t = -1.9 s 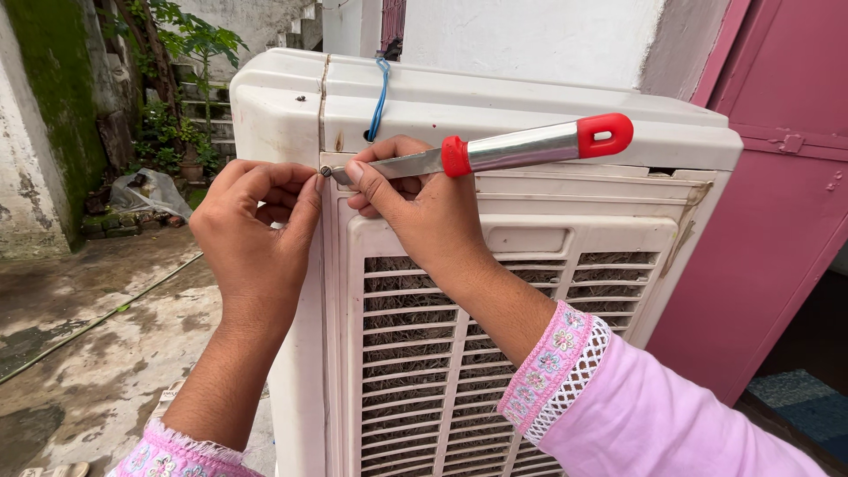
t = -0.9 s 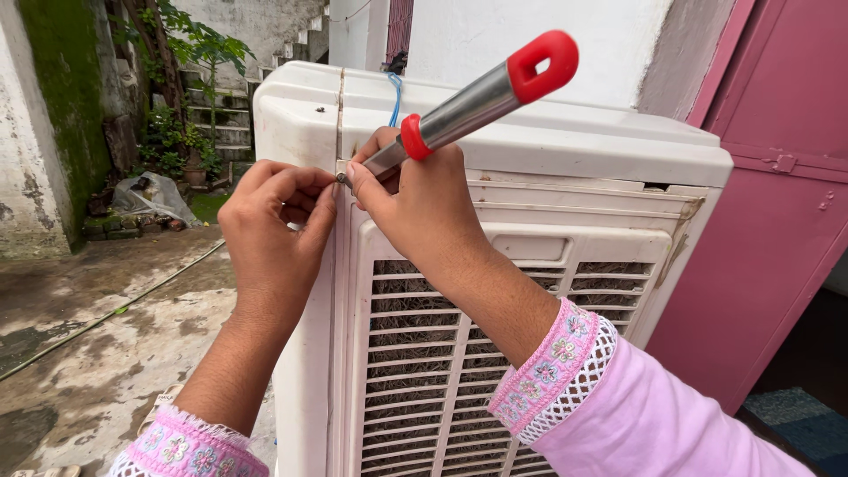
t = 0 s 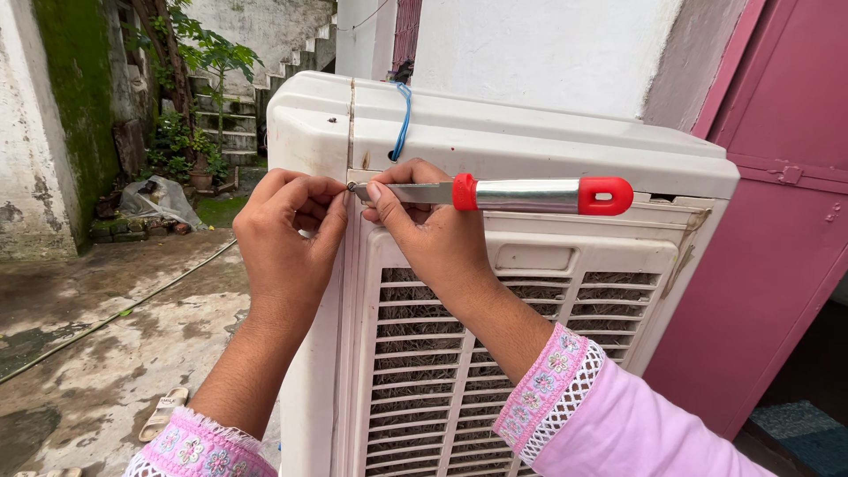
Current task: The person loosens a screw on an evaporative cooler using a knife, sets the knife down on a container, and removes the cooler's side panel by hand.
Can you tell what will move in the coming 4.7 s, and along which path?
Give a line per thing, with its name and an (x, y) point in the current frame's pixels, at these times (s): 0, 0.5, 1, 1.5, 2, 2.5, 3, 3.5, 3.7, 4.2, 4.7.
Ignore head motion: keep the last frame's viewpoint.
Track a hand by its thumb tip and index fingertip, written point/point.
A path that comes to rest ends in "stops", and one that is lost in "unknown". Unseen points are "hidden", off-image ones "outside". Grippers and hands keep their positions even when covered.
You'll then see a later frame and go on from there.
steel knife with red-trimmed handle: (488, 193) (485, 206) (480, 208) (474, 201) (459, 204) (454, 233) (459, 237) (513, 210) (513, 207) (507, 205) (491, 215)
right hand: (377, 188)/(377, 191) (378, 194)/(376, 193) (375, 193)/(374, 193) (368, 191)/(371, 191) (361, 198)/(372, 195) (362, 201)/(370, 196) (366, 200)/(376, 197) (394, 192)/(392, 185) (394, 188)/(392, 184) (392, 194)/(392, 190) (374, 203)/(378, 193)

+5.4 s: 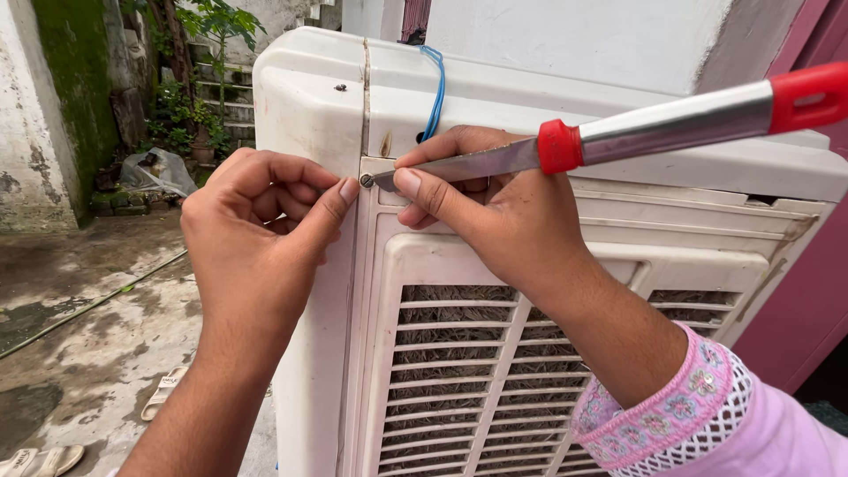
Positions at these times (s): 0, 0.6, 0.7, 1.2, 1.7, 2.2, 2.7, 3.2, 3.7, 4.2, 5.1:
steel knife with red-trimmed handle: (603, 140) (602, 148) (602, 149) (586, 103) (574, 86) (566, 90) (569, 110) (570, 104) (562, 112) (553, 112) (575, 123)
left hand: (349, 187)/(328, 194) (346, 189)/(325, 197) (348, 188)/(326, 195) (349, 190)/(327, 197) (351, 193)/(329, 202) (349, 195)/(328, 203) (348, 196)/(326, 202) (348, 196)/(326, 201) (349, 191)/(328, 196) (347, 195)/(341, 192) (355, 198)/(352, 180)
right hand: (405, 178)/(407, 173) (404, 186)/(409, 178) (404, 186)/(409, 178) (402, 189)/(408, 176) (390, 181)/(397, 175) (387, 182)/(397, 178) (385, 187)/(395, 184) (385, 185)/(398, 182) (384, 182)/(397, 182) (385, 185)/(398, 184) (388, 176)/(397, 174)

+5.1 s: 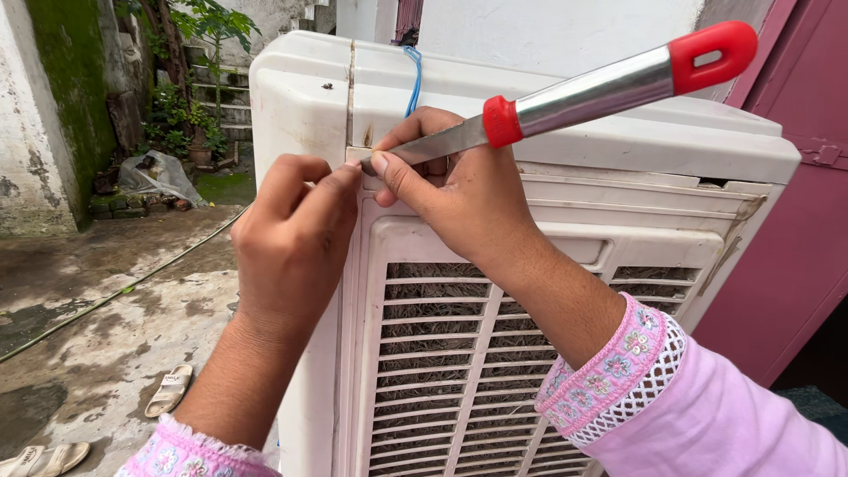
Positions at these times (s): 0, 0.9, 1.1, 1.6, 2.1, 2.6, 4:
steel knife with red-trimmed handle: (535, 113) (520, 113) (519, 128) (551, 145) (537, 146) (532, 144) (486, 198)
left hand: (350, 182)/(347, 165) (354, 177)/(346, 175) (360, 184)/(350, 183) (352, 170)/(341, 165) (329, 177)/(331, 162) (326, 168)/(331, 164) (343, 178)/(341, 168)
right hand: (377, 162)/(386, 159) (374, 168)/(385, 170) (373, 166)/(384, 170) (395, 164)/(403, 168) (402, 165)/(409, 173) (405, 167)/(414, 174) (392, 136)/(391, 114)

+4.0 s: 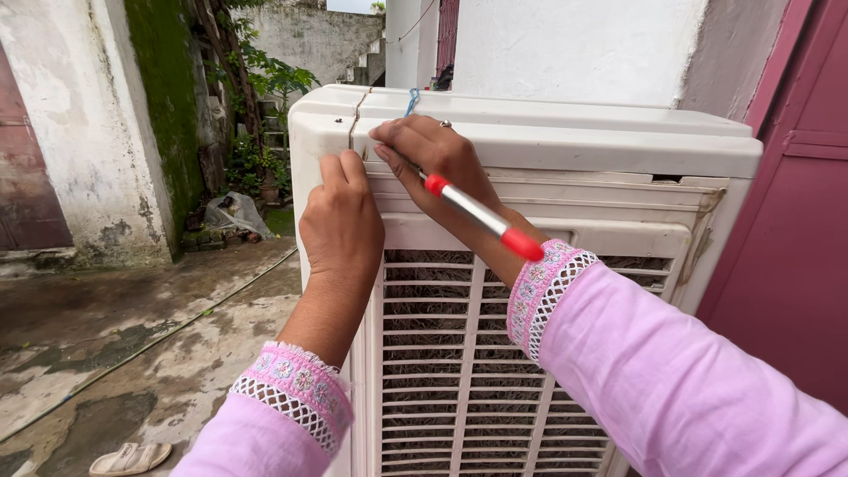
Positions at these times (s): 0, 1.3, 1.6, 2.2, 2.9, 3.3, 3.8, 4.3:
steel knife with red-trimmed handle: (453, 195) (475, 139) (475, 138) (467, 133) (381, 78) (342, 78) (376, 142) (432, 186)
left hand: (353, 185)/(351, 177) (353, 184)/(321, 129) (347, 185)/(318, 129) (347, 186)/(316, 128) (322, 170)/(318, 126) (310, 152)/(327, 125) (338, 151)/(337, 133) (349, 184)/(345, 152)
right hand: (379, 151)/(377, 135) (365, 166)/(368, 169) (362, 169)/(365, 170) (356, 167)/(362, 170) (349, 159)/(359, 163) (354, 160)/(355, 149) (354, 177)/(357, 167) (357, 176)/(364, 177)

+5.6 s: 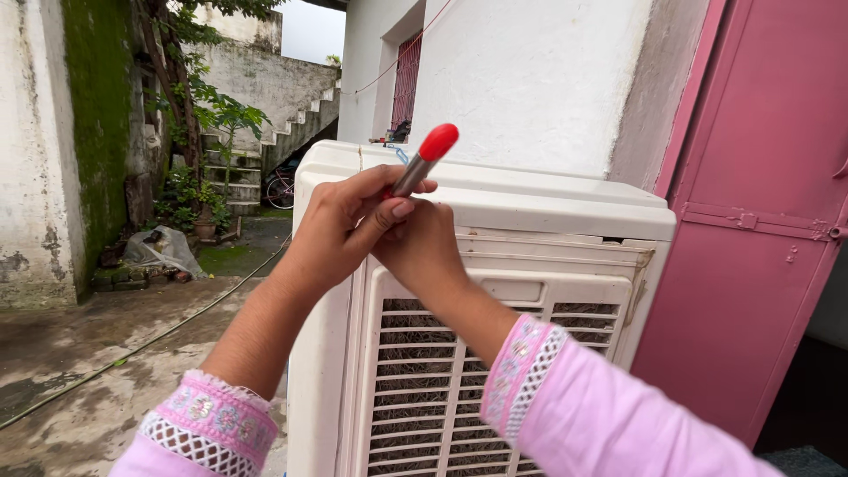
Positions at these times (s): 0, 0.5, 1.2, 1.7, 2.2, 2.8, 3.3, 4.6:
steel knife with red-trimmed handle: (405, 186) (416, 199) (458, 201) (463, 197) (458, 187) (459, 193) (455, 199) (454, 212)
left hand: (415, 209)/(426, 185) (365, 210)/(364, 181) (332, 218)/(326, 196) (337, 221)/(342, 194) stops
right hand: (366, 231)/(377, 221) (375, 222)/(377, 235) (371, 220)/(370, 225) (374, 222)/(374, 227) (371, 219)/(373, 227) (371, 221)/(371, 229) (369, 225)/(368, 234) (368, 225)/(367, 235)

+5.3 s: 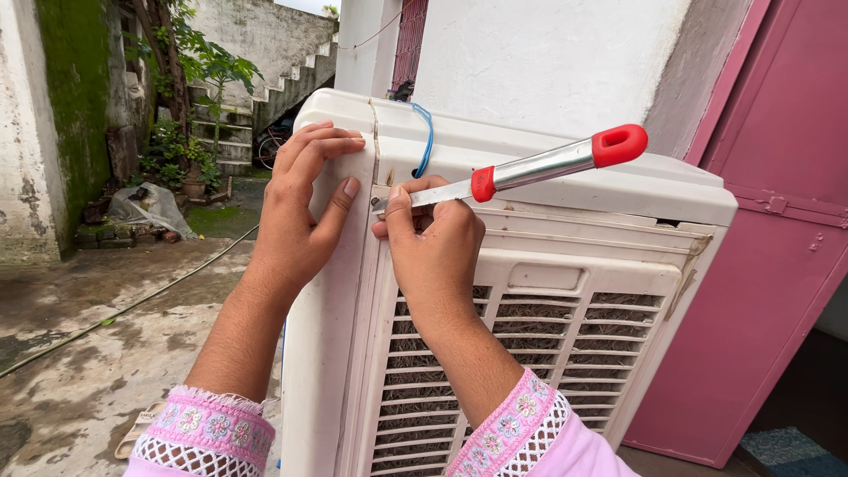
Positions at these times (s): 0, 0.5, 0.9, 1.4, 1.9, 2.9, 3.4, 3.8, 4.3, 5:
steel knife with red-trimmed handle: (504, 178) (466, 138) (493, 165) (494, 169) (505, 175) (521, 184) (497, 182) stops
left hand: (352, 184)/(360, 148) (352, 183)/(358, 146) (353, 185)/(359, 149) (352, 186)/(358, 149) (369, 203)/(366, 189) (371, 211)/(372, 202) (348, 216)/(352, 212) (352, 212)/(347, 212) (351, 207)/(341, 206) (371, 191)/(330, 209)
right hand: (395, 188)/(391, 201) (382, 183)/(385, 193) (392, 191)/(393, 205) (390, 192)/(391, 204) (397, 189)/(393, 199) (419, 199)/(417, 212) (413, 207)/(415, 212) (410, 208)/(413, 214) (415, 211)/(417, 214) (424, 213)/(421, 216)

